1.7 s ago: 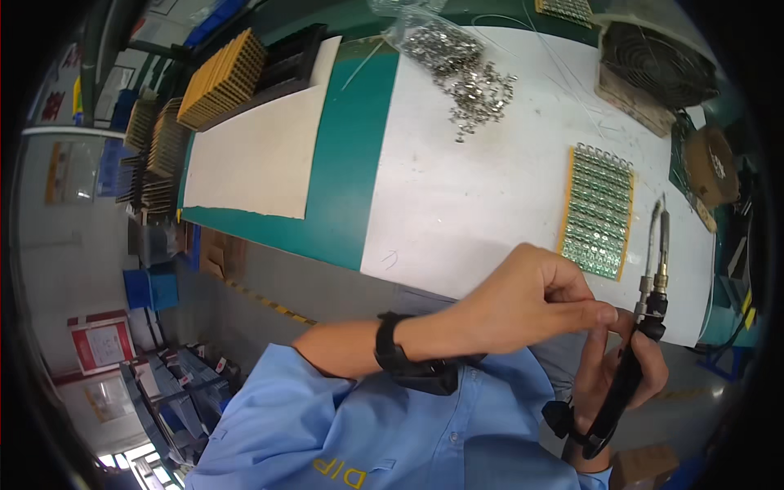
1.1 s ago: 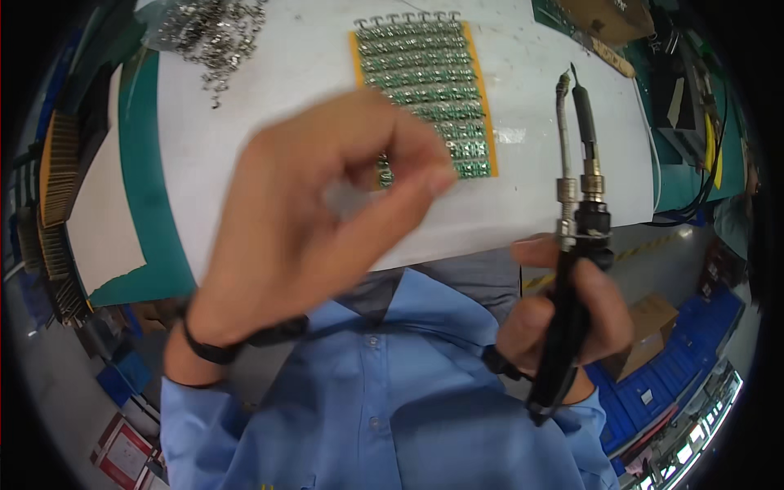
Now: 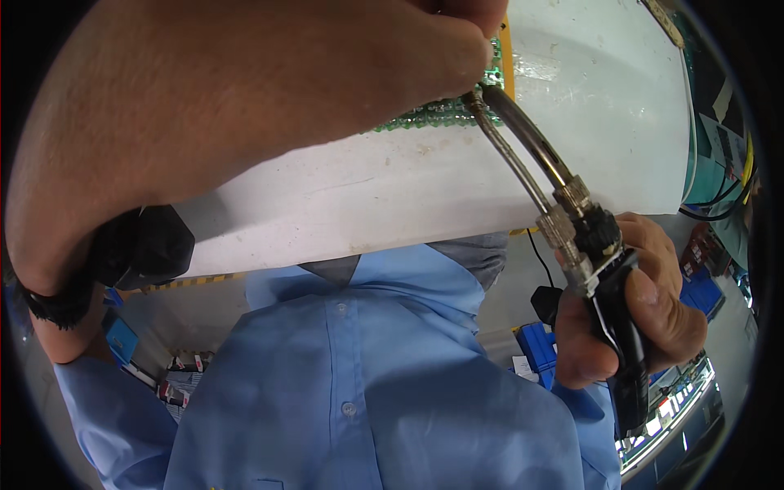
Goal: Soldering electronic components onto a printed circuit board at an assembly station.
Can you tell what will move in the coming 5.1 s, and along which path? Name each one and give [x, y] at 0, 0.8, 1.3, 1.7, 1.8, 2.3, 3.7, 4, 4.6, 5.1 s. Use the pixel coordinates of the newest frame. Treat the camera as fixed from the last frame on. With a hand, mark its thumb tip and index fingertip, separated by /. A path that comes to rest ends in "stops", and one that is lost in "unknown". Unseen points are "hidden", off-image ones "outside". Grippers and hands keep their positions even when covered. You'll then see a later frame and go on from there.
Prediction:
black soldering iron with solder feed tube: [593, 245] [595, 230] [601, 242] [627, 260] [630, 263] [611, 240] hidden [744, 169] [720, 163] [714, 168]
small metal clip: hidden hidden hidden hidden hidden hidden hidden hidden [105, 58] [154, 24]
right hand: [572, 401]/[621, 269] [566, 417]/[624, 265] [577, 429]/[641, 277] [611, 419]/[668, 298] [613, 418]/[670, 298] [597, 408]/[658, 275] unknown

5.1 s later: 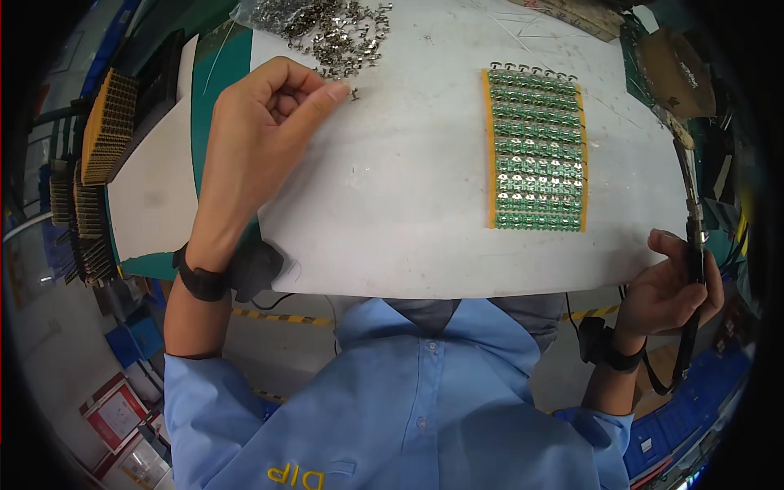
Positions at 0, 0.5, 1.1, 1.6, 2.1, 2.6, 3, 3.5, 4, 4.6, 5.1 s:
black soldering iron with solder feed tube: [696, 239] [674, 268] [629, 278] [627, 281] [625, 290] [683, 287] [642, 310] [626, 292] stops
small metal clip: [353, 94] hidden hidden [564, 286] [584, 316] hidden hidden hidden hidden hidden hidden
left hand: [337, 97]/[323, 97] [366, 89]/[357, 93] [576, 296]/[582, 281] [548, 295]/[552, 276] [565, 314]/[563, 300] [560, 204]/[568, 184] [560, 206]/[568, 182] [556, 194]/[566, 171] [545, 219]/[563, 194] [565, 231]/[584, 207] [550, 233]/[570, 209]
right hand: [702, 298]/[708, 246] [616, 329]/[668, 269] [549, 291]/[593, 294] [555, 311]/[599, 303] [557, 337]/[598, 317] [660, 375]/[698, 291] [637, 413]/[673, 323] [615, 381]/[637, 304] [615, 383]/[636, 303] [626, 382]/[642, 301] [631, 371]/[649, 301]

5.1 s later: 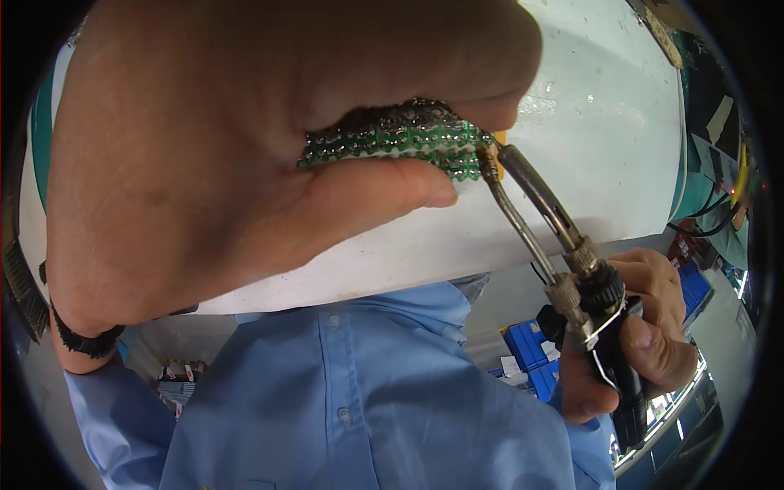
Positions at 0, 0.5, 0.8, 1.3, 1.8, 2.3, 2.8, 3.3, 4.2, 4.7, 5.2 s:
black soldering iron with solder feed tube: [597, 294] [611, 289] [598, 290] [601, 298] [708, 232] [689, 232] [700, 222] [712, 213] [708, 237] [359, 267] [473, 277]
small metal clip: hidden hidden hidden hidden hidden hidden hidden hidden hidden [221, 238] [128, 156]
left hand: [436, 193]/[475, 148] [432, 188]/[471, 134] [423, 193]/[467, 140] [417, 195]/[458, 136] [401, 212]/[463, 125] [452, 204]/[505, 129] [455, 205]/[518, 123] [146, 97]/[135, 21] [91, 65]/[90, 58] [171, 239]/[175, 219] [103, 151]/[104, 139]
right hand: [576, 429]/[625, 323] [593, 431]/[638, 321] [586, 426]/[617, 320] [584, 437]/[633, 329] [701, 362]/[723, 240] [687, 363]/[714, 257] [693, 362]/[720, 248] [692, 331]/[717, 226] [657, 400]/[728, 222] [258, 290]/[202, 308] [356, 294]/[410, 350]

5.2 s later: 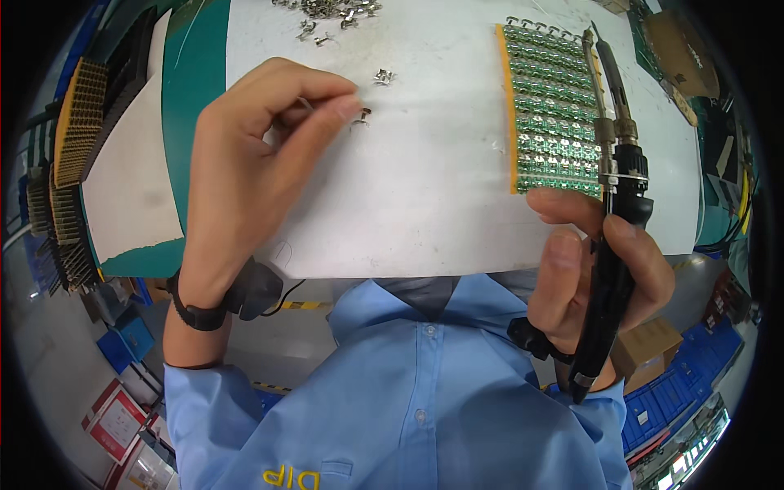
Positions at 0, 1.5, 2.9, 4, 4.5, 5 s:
black soldering iron with solder feed tube: [622, 196] [666, 261] [599, 286] [595, 279] [602, 276] [623, 286]
small metal clip: [363, 116] hidden hidden [516, 182] hidden hidden
left hand: [339, 101]/[336, 93] [520, 168]/[507, 157] [522, 208]/[527, 185] [513, 196]/[527, 174] [509, 191]/[527, 170] unknown
right hand: [555, 234]/[615, 211] [637, 367]/[682, 271] [597, 396]/[625, 312] [577, 376]/[618, 301] [601, 372]/[629, 294] [634, 378]/[648, 301]

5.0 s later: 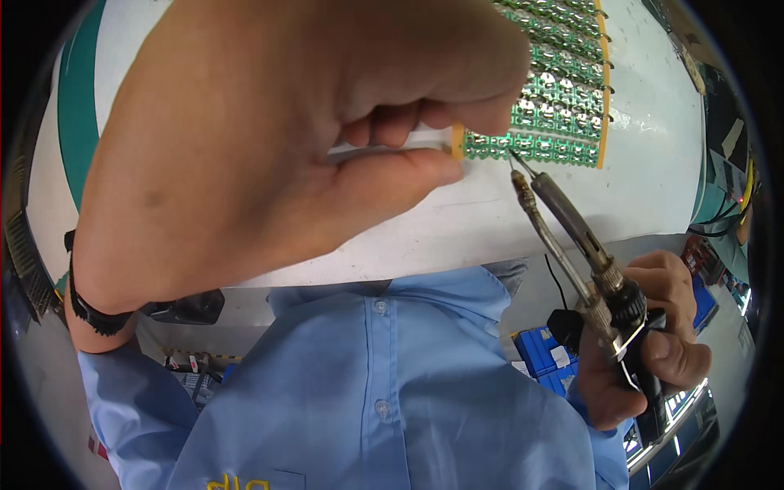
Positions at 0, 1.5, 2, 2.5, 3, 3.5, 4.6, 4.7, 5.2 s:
black soldering iron with solder feed tube: [621, 304] [708, 232] [680, 234] [685, 219] [676, 216] [690, 227] [676, 287] [674, 287] [609, 305]
small metal clip: hidden [233, 8] outside outside outside hidden hidden hidden hidden
right hand: [618, 427]/[654, 337] [652, 371]/[726, 246] [590, 310]/[657, 254] [603, 302]/[672, 249] [605, 327]/[659, 255] [608, 334]/[675, 259] [612, 397]/[684, 299] [622, 409]/[688, 302] [588, 436]/[638, 339]

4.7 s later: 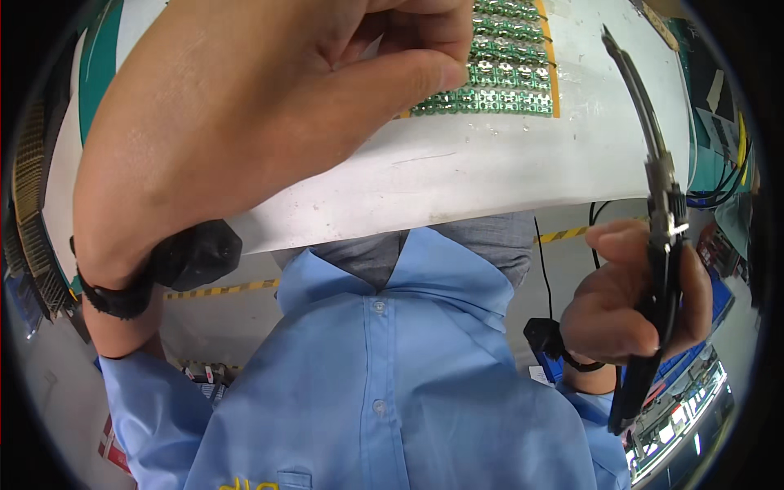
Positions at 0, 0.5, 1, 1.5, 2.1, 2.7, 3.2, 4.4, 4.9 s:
black soldering iron with solder feed tube: [666, 225] [596, 252] [575, 224] [576, 220] [572, 225] [576, 230] [635, 239] [613, 277] [590, 268]
right hand: [629, 372]/[688, 244] [591, 409]/[633, 283] [575, 397]/[603, 245] [571, 394]/[597, 239] [562, 387]/[608, 244] [565, 382]/[610, 255] [646, 394]/[682, 263] [610, 428]/[658, 300] [581, 413]/[628, 285]

